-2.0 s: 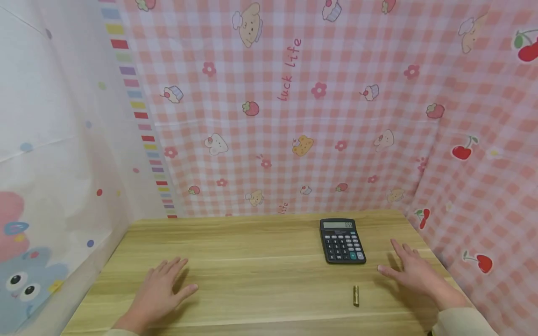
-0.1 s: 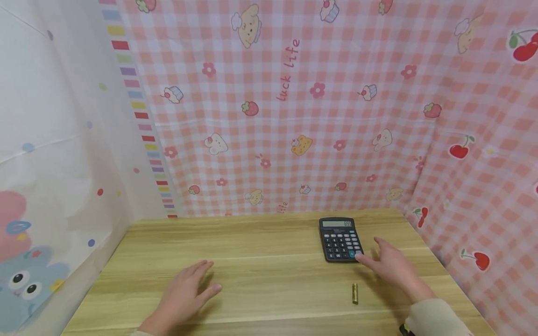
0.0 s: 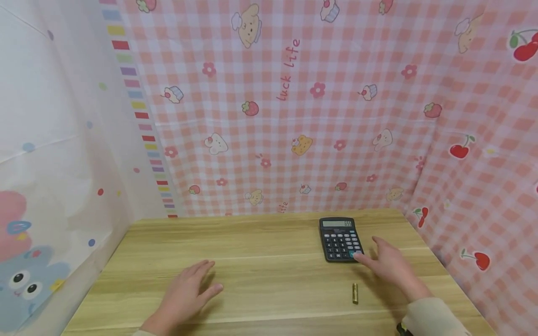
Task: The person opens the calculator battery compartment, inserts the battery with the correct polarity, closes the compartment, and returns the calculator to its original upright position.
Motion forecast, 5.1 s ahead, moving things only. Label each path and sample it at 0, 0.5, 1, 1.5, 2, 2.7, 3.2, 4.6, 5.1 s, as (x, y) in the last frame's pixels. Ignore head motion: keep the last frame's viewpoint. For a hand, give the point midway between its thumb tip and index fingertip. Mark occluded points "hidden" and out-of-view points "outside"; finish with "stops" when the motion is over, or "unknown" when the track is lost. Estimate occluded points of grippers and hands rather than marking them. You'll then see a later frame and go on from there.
left hand: (219, 268) (225, 273) (228, 275) (231, 277) (233, 278) (240, 278) unknown
right hand: (359, 240) (353, 237) (347, 237) (340, 238) (335, 238) (335, 240) (334, 242) (340, 245) (343, 240)

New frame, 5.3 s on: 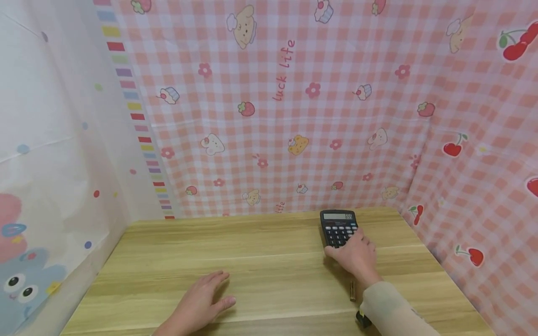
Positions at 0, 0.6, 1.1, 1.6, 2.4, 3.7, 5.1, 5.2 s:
black calculator: (341, 231) (340, 228) (335, 223) (331, 221) (321, 220) (309, 224) (297, 230) (297, 230)
right hand: (340, 236) (339, 232) (333, 228) (329, 227) (321, 225) (310, 229) (300, 236) (300, 236)

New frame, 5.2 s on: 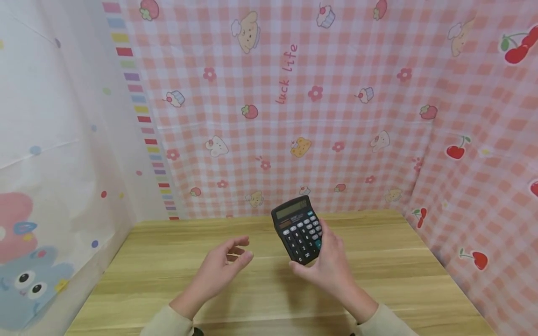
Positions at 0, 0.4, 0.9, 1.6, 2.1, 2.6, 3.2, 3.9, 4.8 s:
black calculator: (299, 231) (299, 231) (294, 235) (287, 238) (282, 240) (280, 241) (281, 248) (282, 252) (279, 256)
left hand: (252, 242) (253, 240) (255, 241) (259, 245) (269, 248) (272, 252) (270, 254) (270, 260) (264, 262)
right hand: (302, 237) (302, 238) (300, 242) (294, 245) (289, 247) (286, 248) (292, 237) (299, 231) (295, 230)

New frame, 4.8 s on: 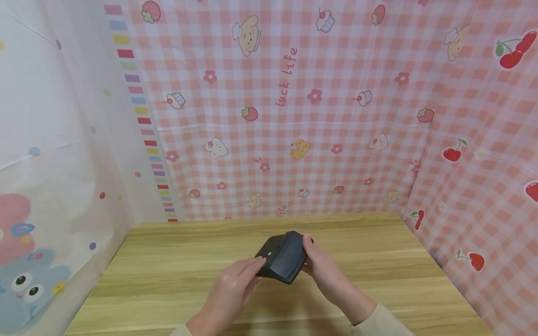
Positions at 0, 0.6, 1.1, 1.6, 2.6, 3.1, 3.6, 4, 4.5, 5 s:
black calculator: (279, 258) (275, 258) (271, 256) (272, 258) (275, 263) (273, 277) (272, 284) (271, 285) (271, 282) (270, 274)
left hand: (264, 263) (259, 262) (256, 262) (256, 262) (259, 269) (259, 274) (263, 282) (264, 282) (264, 278) (262, 270)
right hand: (295, 232) (289, 237) (288, 241) (291, 249) (295, 250) (292, 260) (290, 264) (289, 264) (288, 252) (286, 246)

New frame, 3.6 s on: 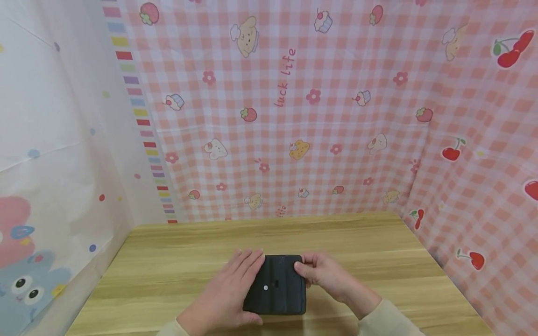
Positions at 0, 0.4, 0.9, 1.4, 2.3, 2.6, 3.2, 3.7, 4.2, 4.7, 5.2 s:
black calculator: (272, 285) (271, 285) (272, 282) (270, 275) stops
left hand: (263, 283) (264, 282) (264, 279) (262, 271) stops
right hand: (290, 265) (289, 265) (288, 253) (286, 247) (282, 246) (283, 247) (285, 251) stops

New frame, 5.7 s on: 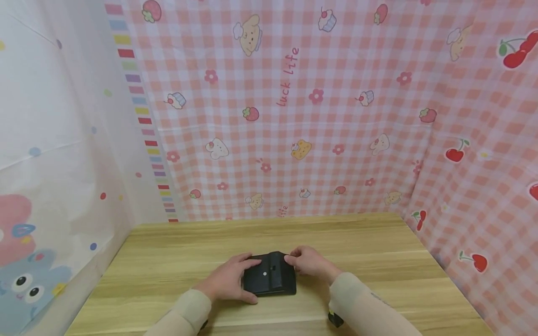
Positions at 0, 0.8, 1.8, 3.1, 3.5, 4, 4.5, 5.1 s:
right hand: (286, 254) (280, 257) (272, 268) (274, 277) stops

